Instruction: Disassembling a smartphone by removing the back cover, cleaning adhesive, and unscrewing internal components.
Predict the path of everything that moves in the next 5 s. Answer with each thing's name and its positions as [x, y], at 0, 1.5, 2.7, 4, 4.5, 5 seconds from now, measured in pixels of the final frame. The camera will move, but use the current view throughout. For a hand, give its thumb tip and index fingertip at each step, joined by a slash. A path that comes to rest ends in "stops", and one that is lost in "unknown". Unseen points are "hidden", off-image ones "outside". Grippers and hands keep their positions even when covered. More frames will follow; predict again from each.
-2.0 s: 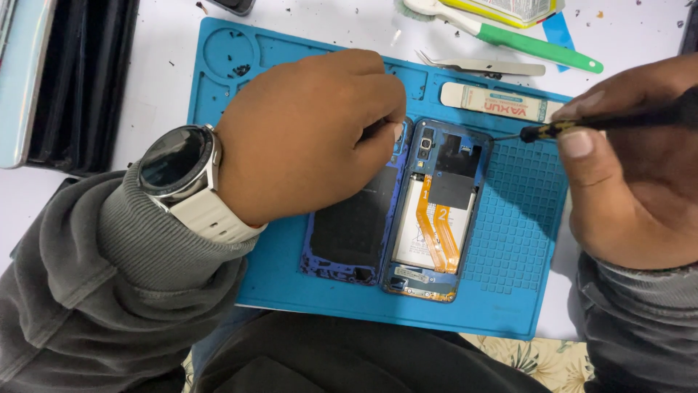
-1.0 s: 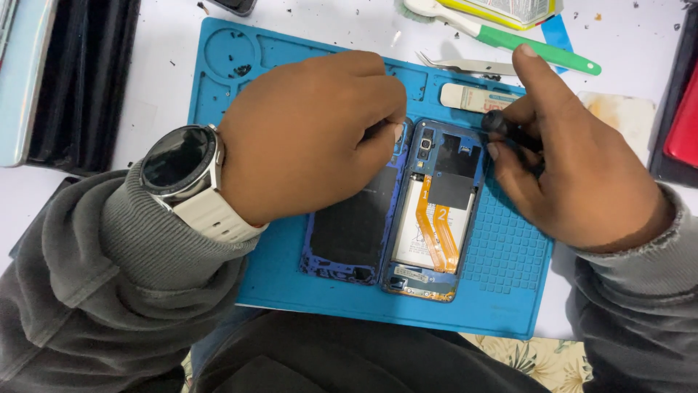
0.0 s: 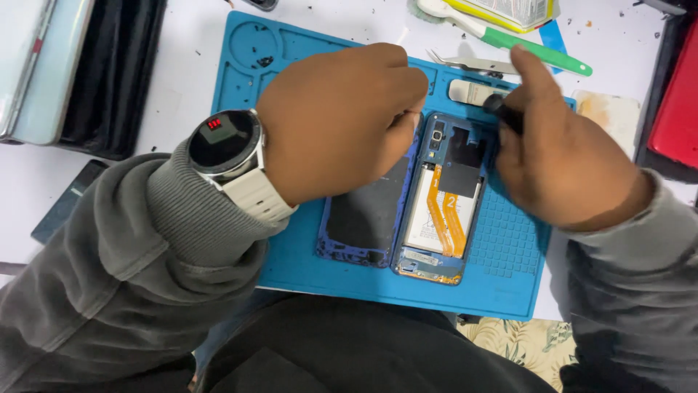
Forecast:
black and yellow precision screwdriver: [510, 116] [415, 145] [548, 53] [537, 78] [554, 88] [562, 103]
left hand: [407, 105]/[390, 121] [360, 63]/[347, 78] [371, 72]/[354, 87] [372, 69]/[352, 89] [376, 74]/[353, 95] [374, 75]/[353, 96]
right hand: [508, 138]/[523, 53] [416, 159]/[396, 76] [516, 42]/[487, 71] [499, 91]/[539, 46] [545, 82]/[594, 19] [524, 118]/[514, 83]

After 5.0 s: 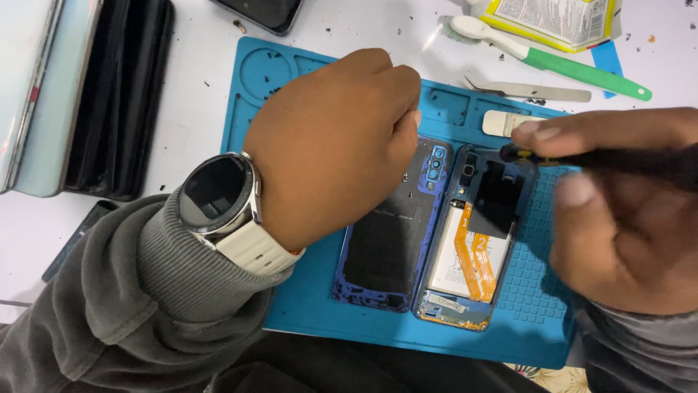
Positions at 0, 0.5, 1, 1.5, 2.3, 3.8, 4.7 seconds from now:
black and yellow precision screwdriver: [622, 159] [596, 175] [613, 163] [617, 148] [634, 134] [467, 132] [470, 126]
left hand: [396, 110]/[373, 135] [396, 111]/[373, 135] [400, 110]/[378, 132] [401, 108]/[379, 129] [410, 119]/[385, 136] [414, 122]/[390, 135] [415, 125]/[393, 143]
right hand: [573, 173]/[561, 128] [545, 168]/[576, 133] [565, 157]/[573, 143] [591, 153]/[574, 126] [621, 139]/[598, 117] [471, 153]/[487, 53] [472, 155]/[494, 55]

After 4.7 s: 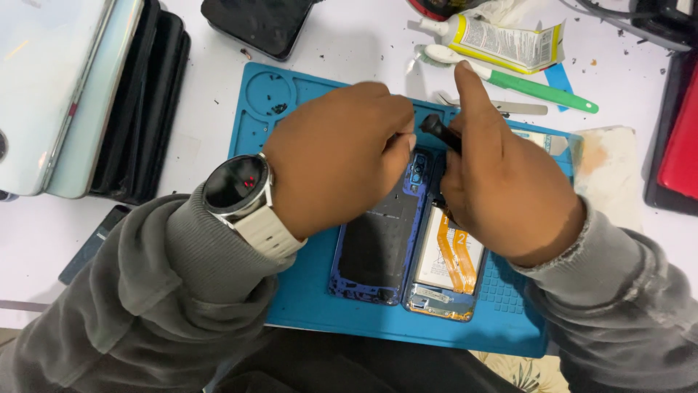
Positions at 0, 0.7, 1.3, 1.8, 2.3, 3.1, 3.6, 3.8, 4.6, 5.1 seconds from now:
black and yellow precision screwdriver: [449, 136] [469, 168] [602, 132] [590, 147] [541, 175] [591, 119] [520, 178] [525, 178] [499, 249] [559, 238]
opened phone with battery and orange flex cables: [448, 234] [448, 234] [448, 234] [448, 234] [448, 234] [448, 234] [452, 250] [450, 258] [469, 262] [511, 255]
left hand: [402, 135]/[384, 151] [423, 155]/[411, 183] [395, 190]/[382, 193] [412, 198]/[425, 186] [409, 204]/[421, 195] [404, 204]/[407, 200] [401, 223]/[406, 202] [402, 223]/[404, 204] [392, 223]/[377, 211] [393, 224]/[377, 211]
right hand: [453, 162]/[465, 77] [434, 173]/[481, 103] [588, 124]/[562, 107] [572, 145]/outside [522, 184]/[602, 110] [588, 163]/[599, 66] [471, 238]/[503, 175] [470, 240]/[488, 176] [510, 288]/[457, 215] [517, 265]/[526, 219]

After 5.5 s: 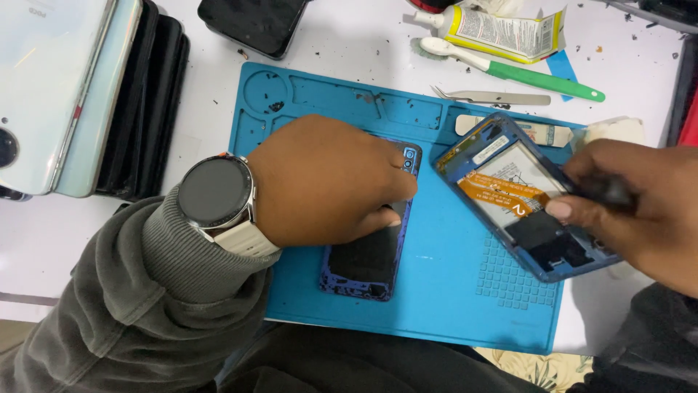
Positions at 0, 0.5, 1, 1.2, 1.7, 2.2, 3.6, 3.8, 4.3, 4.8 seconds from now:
black and yellow precision screwdriver: [611, 194] [565, 228] [541, 215] [520, 205] [602, 153] [544, 174] [512, 203] [506, 219] [518, 198] [527, 185]
opened phone with battery and orange flex cables: [526, 199] [500, 245] [470, 248] [455, 253] stops
left hand: [391, 219]/[372, 205] [391, 221]/[370, 205] [391, 221]/[378, 203] [391, 221]/[378, 205] [398, 222]/[387, 200] [400, 222]/[392, 200] [416, 202]/[405, 190] [417, 199]/[400, 192] [414, 199]/[401, 191] [411, 196]/[398, 193]
right hand: [550, 211]/[565, 188] [524, 237]/[513, 132] [499, 238]/[510, 165] [478, 234]/[496, 175] [610, 166]/[614, 110] [515, 184]/[591, 125] [477, 212]/[573, 169] [470, 222]/[549, 200] [488, 204]/[592, 163] [510, 205]/[627, 123]

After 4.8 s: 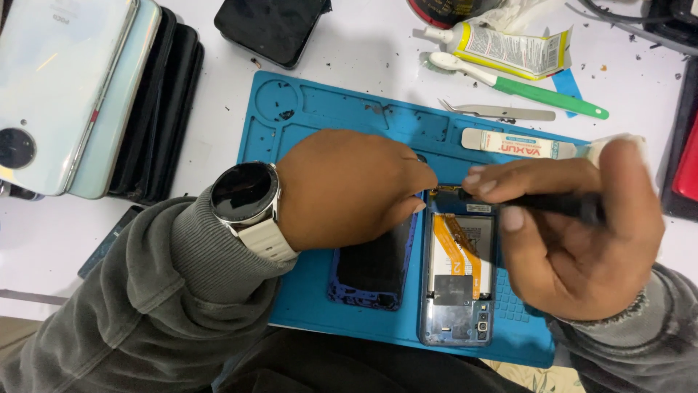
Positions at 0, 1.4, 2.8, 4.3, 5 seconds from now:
black and yellow precision screwdriver: [528, 201] [568, 206] [538, 193] [544, 191] [533, 203]
left hand: [414, 206]/[400, 203] [424, 204]/[403, 205] [408, 206]/[394, 213] [405, 202]/[386, 213] [407, 204]/[397, 212]
right hand: [511, 219]/[626, 146] [533, 205]/[520, 202] [519, 215]/[566, 166] [516, 204]/[585, 170] [501, 220]/[579, 187]

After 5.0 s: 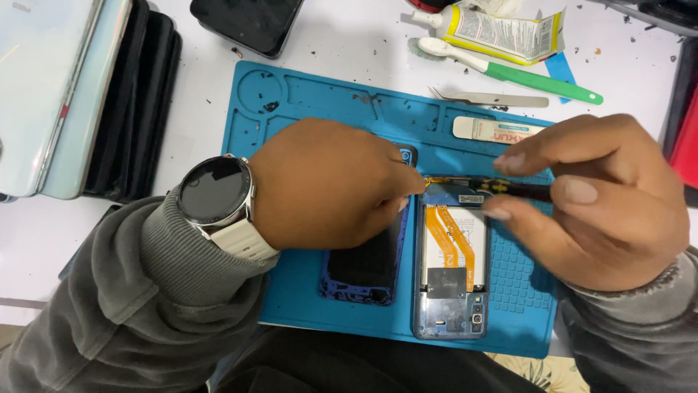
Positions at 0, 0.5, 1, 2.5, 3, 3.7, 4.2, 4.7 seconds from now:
black and yellow precision screwdriver: [528, 191] [545, 170] [538, 181] [590, 161] [581, 152] [565, 166] [544, 171] [535, 182]
left hand: [399, 195]/[390, 204] [398, 195]/[385, 203] [401, 195]/[393, 201] [416, 199]/[389, 196] [386, 189]/[364, 195] [398, 206]/[392, 207] [400, 201]/[385, 207] [402, 199]/[398, 203]
right hand: [495, 209]/[575, 173] [517, 180]/[544, 149] [507, 197]/[630, 145] [559, 162]/[547, 154] [554, 161]/[642, 94] [522, 176]/[618, 123] [533, 196]/[558, 145] [507, 224]/[557, 172]

